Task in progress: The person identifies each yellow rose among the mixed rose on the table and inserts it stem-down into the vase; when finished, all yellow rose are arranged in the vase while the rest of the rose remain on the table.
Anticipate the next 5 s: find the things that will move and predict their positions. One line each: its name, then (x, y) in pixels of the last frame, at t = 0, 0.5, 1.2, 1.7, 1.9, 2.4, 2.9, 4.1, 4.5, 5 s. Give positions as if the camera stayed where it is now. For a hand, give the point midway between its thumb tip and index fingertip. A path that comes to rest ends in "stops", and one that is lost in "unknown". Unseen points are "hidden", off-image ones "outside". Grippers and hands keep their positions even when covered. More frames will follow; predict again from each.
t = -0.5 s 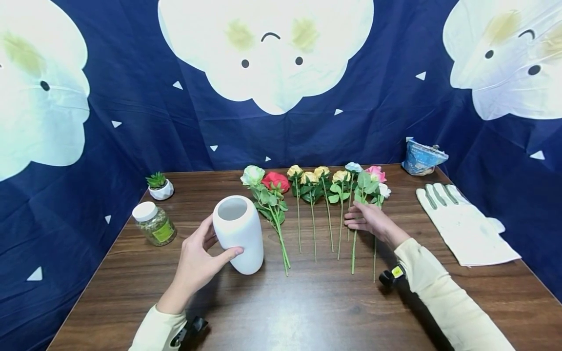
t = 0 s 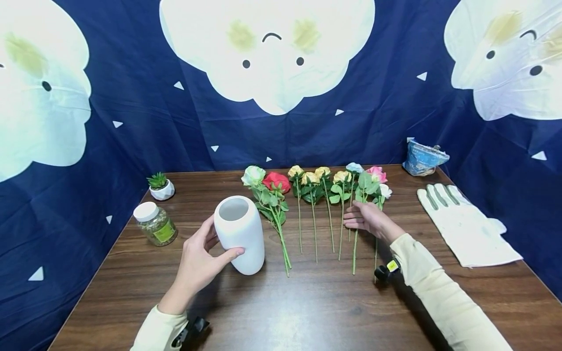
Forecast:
yellow rose with light green leaves: (342, 201) (342, 201) (343, 200) (348, 196) (352, 192) (358, 186) (363, 178) (366, 155) (359, 151) (353, 147)
right hand: (344, 206) (338, 210) (337, 213) (339, 209) (340, 205) (347, 199) (348, 191) (340, 174) (333, 170) (325, 166)

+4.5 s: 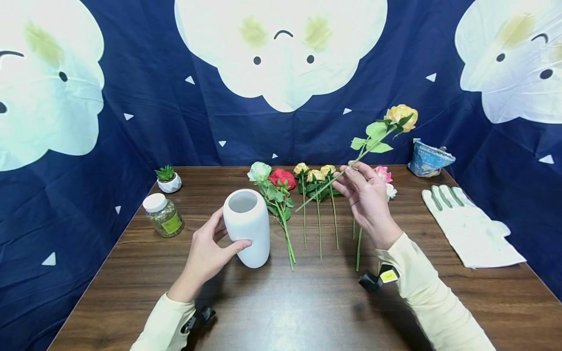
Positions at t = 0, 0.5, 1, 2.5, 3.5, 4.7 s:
yellow rose with light green leaves: (368, 149) (362, 145) (349, 139) (288, 134) (245, 145) (223, 156)
right hand: (341, 167) (333, 163) (321, 156) (264, 159) (233, 173) (222, 182)

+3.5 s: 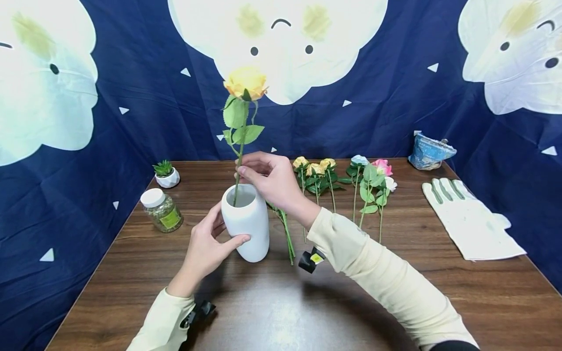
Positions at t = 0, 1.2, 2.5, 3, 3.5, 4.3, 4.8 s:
yellow rose with light green leaves: (242, 139) (221, 150) (219, 155) (214, 175) (224, 185) stops
right hand: (230, 168) (220, 177) (220, 179) (223, 179) (265, 166) (339, 172) (340, 183)

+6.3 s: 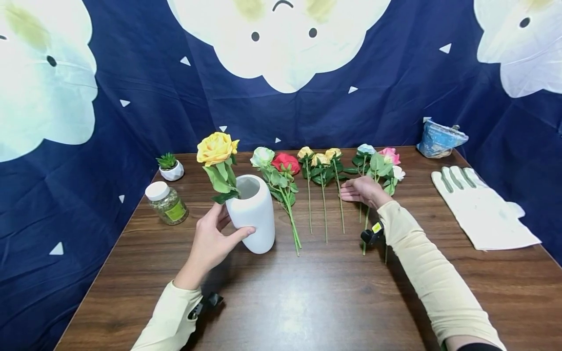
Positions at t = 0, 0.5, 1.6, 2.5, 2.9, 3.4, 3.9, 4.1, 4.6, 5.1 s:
yellow rose with dark green leaves: (338, 179) (338, 180) (344, 172) (356, 164) (358, 161) (362, 154) (370, 149) (375, 147) (383, 141) (383, 138)
right hand: (337, 184) (334, 189) (337, 184) (345, 178) (346, 175) (344, 171) (348, 165) (352, 161) (357, 155) (355, 153)

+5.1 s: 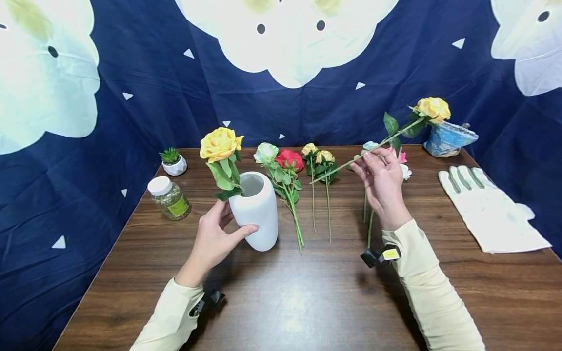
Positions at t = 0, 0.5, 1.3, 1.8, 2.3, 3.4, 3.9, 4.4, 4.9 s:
yellow rose with dark green leaves: (393, 137) (389, 134) (386, 134) (386, 132) (385, 134) (318, 120) (302, 115) (277, 126) (263, 129)
right hand: (362, 152) (357, 151) (355, 152) (355, 151) (350, 150) (298, 138) (279, 138) (262, 150) (254, 159)

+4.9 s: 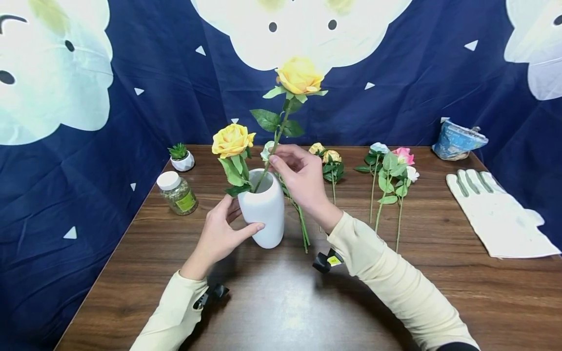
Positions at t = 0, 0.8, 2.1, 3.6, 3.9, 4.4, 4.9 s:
yellow rose with dark green leaves: (283, 125) (273, 129) (267, 166) stops
right hand: (264, 156) (258, 159) (360, 157) (340, 183) (337, 185) (334, 187) (331, 190)

